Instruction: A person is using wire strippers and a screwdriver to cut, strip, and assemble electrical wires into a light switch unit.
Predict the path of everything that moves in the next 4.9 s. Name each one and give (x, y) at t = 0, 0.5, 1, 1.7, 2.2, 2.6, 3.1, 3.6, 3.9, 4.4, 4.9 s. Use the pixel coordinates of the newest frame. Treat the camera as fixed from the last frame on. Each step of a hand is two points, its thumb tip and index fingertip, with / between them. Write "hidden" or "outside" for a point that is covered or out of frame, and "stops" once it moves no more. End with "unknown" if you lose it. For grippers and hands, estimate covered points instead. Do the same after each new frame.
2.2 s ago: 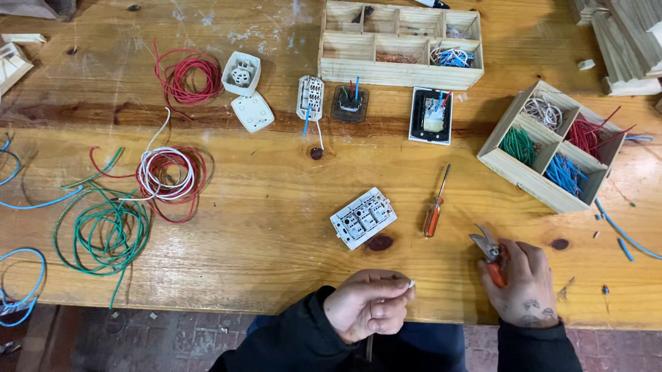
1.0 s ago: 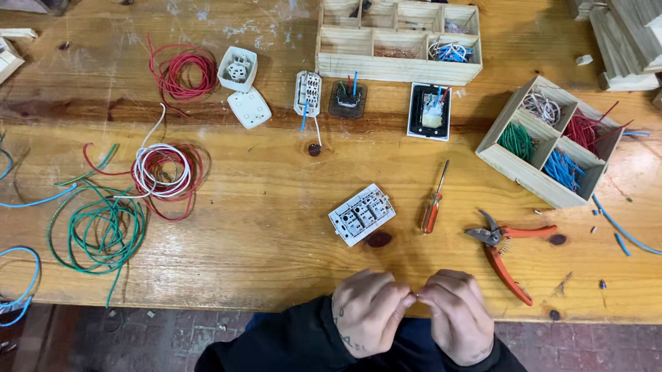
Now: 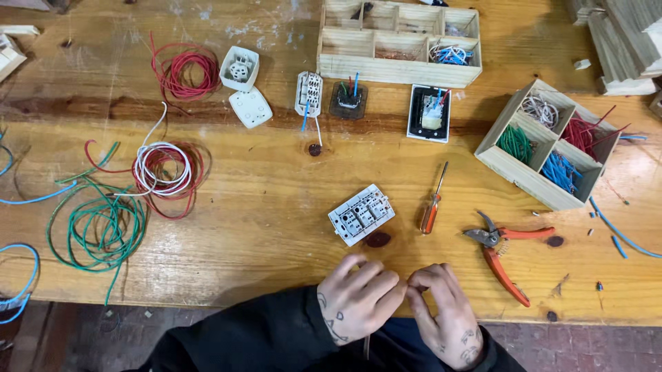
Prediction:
orange-handled cutters: (499, 246) (499, 246) (499, 246) (499, 246) (499, 246) (499, 246) (499, 246) (502, 263) (483, 287) (432, 293) (424, 287)
short white wire: (405, 286) (371, 321) (385, 307) (405, 287) (410, 306) (420, 328) (419, 279) (416, 265) (416, 258) (411, 253) (414, 258)
left hand: (400, 281)/(400, 281) (392, 303)/(391, 315) (408, 298)/(409, 291) (396, 281)/(397, 279) (397, 307)/(393, 308) (419, 329)/(413, 325) (418, 292)/(415, 292) (416, 274)/(421, 270) (417, 264)/(414, 261) (408, 258)/(404, 250) (409, 261)/(409, 258)
right hand: (412, 290)/(413, 285) (445, 304)/(436, 296) (482, 341)/(478, 331) (410, 296)/(410, 287) (424, 308)/(420, 295) (429, 327)/(431, 324) (487, 288)/(536, 228) (509, 297)/(520, 245) (468, 302)/(482, 282) (415, 301)/(435, 279) (412, 292)/(431, 272)

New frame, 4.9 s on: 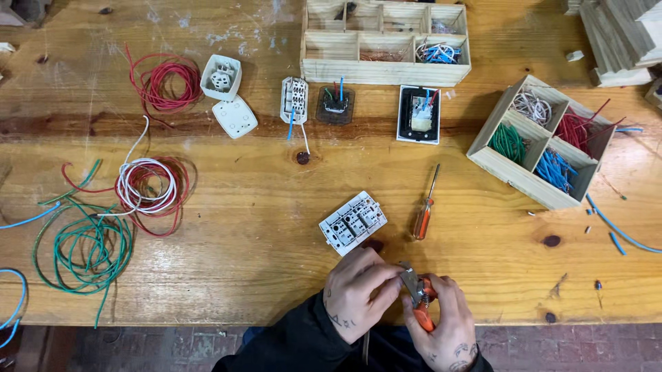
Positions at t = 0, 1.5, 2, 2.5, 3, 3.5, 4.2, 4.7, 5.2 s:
orange-handled cutters: (419, 295) (421, 299) (424, 301) (428, 304) (427, 303) (462, 293) (503, 247) stops
short white wire: (405, 269) (407, 275) (405, 276) (407, 277) (406, 276) (405, 280) (415, 304) (379, 327) (395, 297)
left hand: (400, 271)/(401, 269) (398, 277)/(398, 277) (398, 282)/(403, 277) (400, 281)/(407, 280) (398, 283)/(400, 277) (405, 287)/(403, 284) (415, 307)/(410, 305) (380, 324)/(383, 332) (393, 304)/(394, 296)
right hand: (408, 298)/(425, 278) (407, 303)/(427, 284) (417, 306)/(429, 286) (423, 313)/(429, 289) (424, 312)/(431, 285) (445, 301)/(457, 275) (429, 312)/(418, 309) (503, 315)/(503, 308) (418, 328)/(412, 307)

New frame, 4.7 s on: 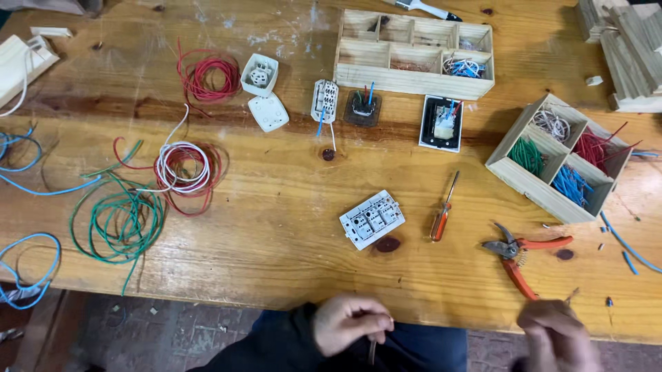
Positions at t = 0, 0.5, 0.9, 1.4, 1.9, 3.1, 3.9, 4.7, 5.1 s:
short white wire: (390, 320) (407, 293) (410, 304) (391, 324) (380, 323) (418, 256) (407, 242) (408, 250) (397, 247)
white triple switch unit: (372, 219) (372, 219) (372, 219) (372, 219) (372, 219) (372, 219) (372, 219) (389, 239) (388, 239)
left hand: (392, 317)/(393, 326) (405, 299)/(407, 293) (410, 304)/(404, 300) (382, 319)/(373, 321) (373, 326)/(368, 324) (351, 255)/(352, 248) (367, 269)/(353, 255) (383, 270)/(371, 218) (385, 268)/(374, 227)
right hand: (513, 318)/(513, 312) (427, 326)/(422, 305) (413, 308)/(412, 298) (400, 323)/(397, 323) (391, 327)/(389, 325) (418, 266)/(419, 258) (412, 249)/(409, 241) (418, 260)/(414, 249) (407, 255)/(402, 245)

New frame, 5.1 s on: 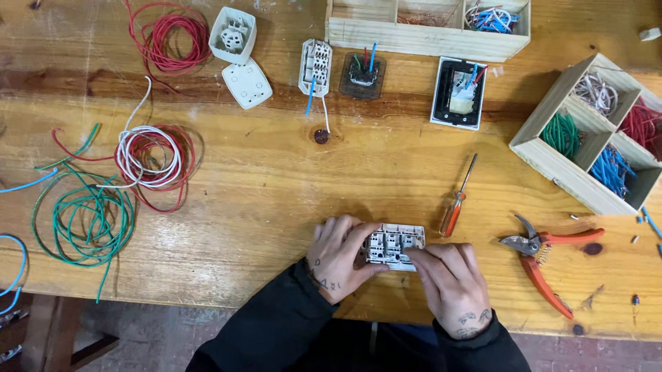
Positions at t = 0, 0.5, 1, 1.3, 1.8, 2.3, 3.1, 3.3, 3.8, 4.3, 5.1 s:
short white wire: (404, 250) (402, 251) (399, 251) (396, 251) (394, 251) (401, 246) (402, 248) (385, 260) (445, 267) (383, 254) (381, 260)
left hand: (390, 269)/(378, 223) (390, 269)/(378, 223) (391, 269)/(375, 225) (390, 270)/(376, 224) (390, 270)/(376, 224) (390, 268)/(376, 224) (388, 269)/(377, 226) (391, 270)/(379, 229) (388, 276)/(375, 224) (371, 257)/(372, 250) (369, 260)/(368, 256)
right hand: (416, 259)/(411, 248) (415, 260)/(406, 249) (415, 256)/(401, 250) (415, 257)/(401, 249) (411, 258)/(397, 249) (427, 259)/(405, 245) (410, 257)/(406, 247) (396, 269)/(394, 259) (448, 268)/(446, 259) (395, 263)/(397, 259) (394, 268)/(396, 263)

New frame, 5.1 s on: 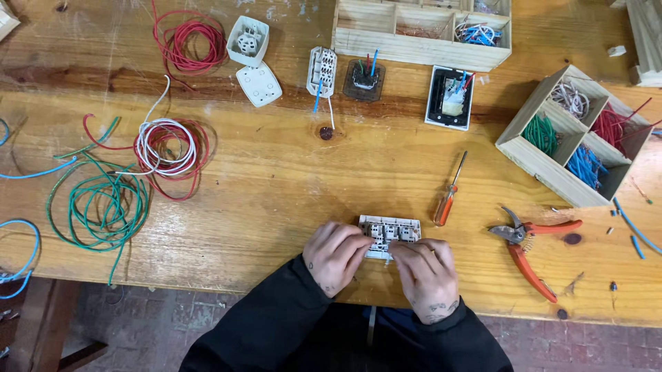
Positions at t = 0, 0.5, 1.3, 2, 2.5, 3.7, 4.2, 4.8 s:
short white wire: (382, 244) (422, 252) (444, 272) (432, 263) (438, 273) (436, 255) (430, 270) (430, 257)
left hand: (371, 244)/(369, 240) (418, 258)/(414, 245) (433, 281)/(427, 274) (421, 257)/(421, 258) (437, 264)/(437, 264) (442, 264)/(442, 243) (426, 280)/(421, 250) (393, 276)/(370, 226)
right hand: (393, 252)/(395, 247) (434, 244)/(434, 244) (443, 269)/(455, 278) (445, 268)/(435, 256) (443, 274)/(432, 274) (433, 262)/(435, 245) (428, 281)/(427, 258) (428, 269)/(425, 249)

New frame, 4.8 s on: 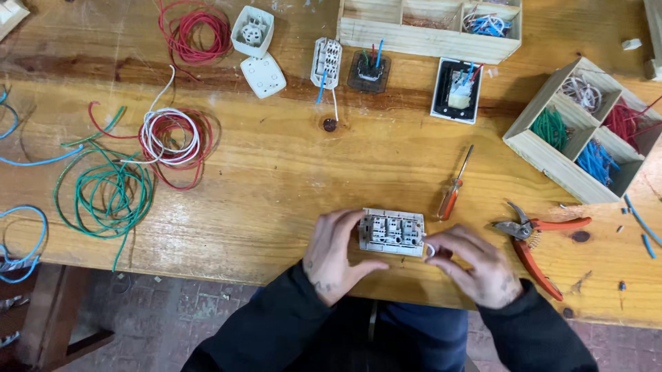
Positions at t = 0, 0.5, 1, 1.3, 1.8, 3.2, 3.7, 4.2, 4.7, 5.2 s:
short white wire: (430, 250) (408, 237) (407, 244) (415, 265) (399, 264) (400, 236) (398, 238) stops
left hand: (392, 268)/(370, 217) (380, 240)/(385, 192) (378, 241)/(388, 199) (374, 254)/(370, 249) (394, 272)/(391, 269) (370, 241)/(355, 208) (376, 239)/(369, 211) (376, 235)/(372, 210) (380, 234)/(379, 210) (382, 235)/(380, 210)
right hand: (428, 262)/(425, 242) (410, 244)/(404, 232) (407, 252)/(399, 239) (415, 266)/(411, 260) (407, 272)/(406, 264) (408, 247)/(401, 236) (404, 247)/(396, 235) (403, 243)/(395, 233) (402, 239)/(396, 230) (400, 237)/(398, 232)

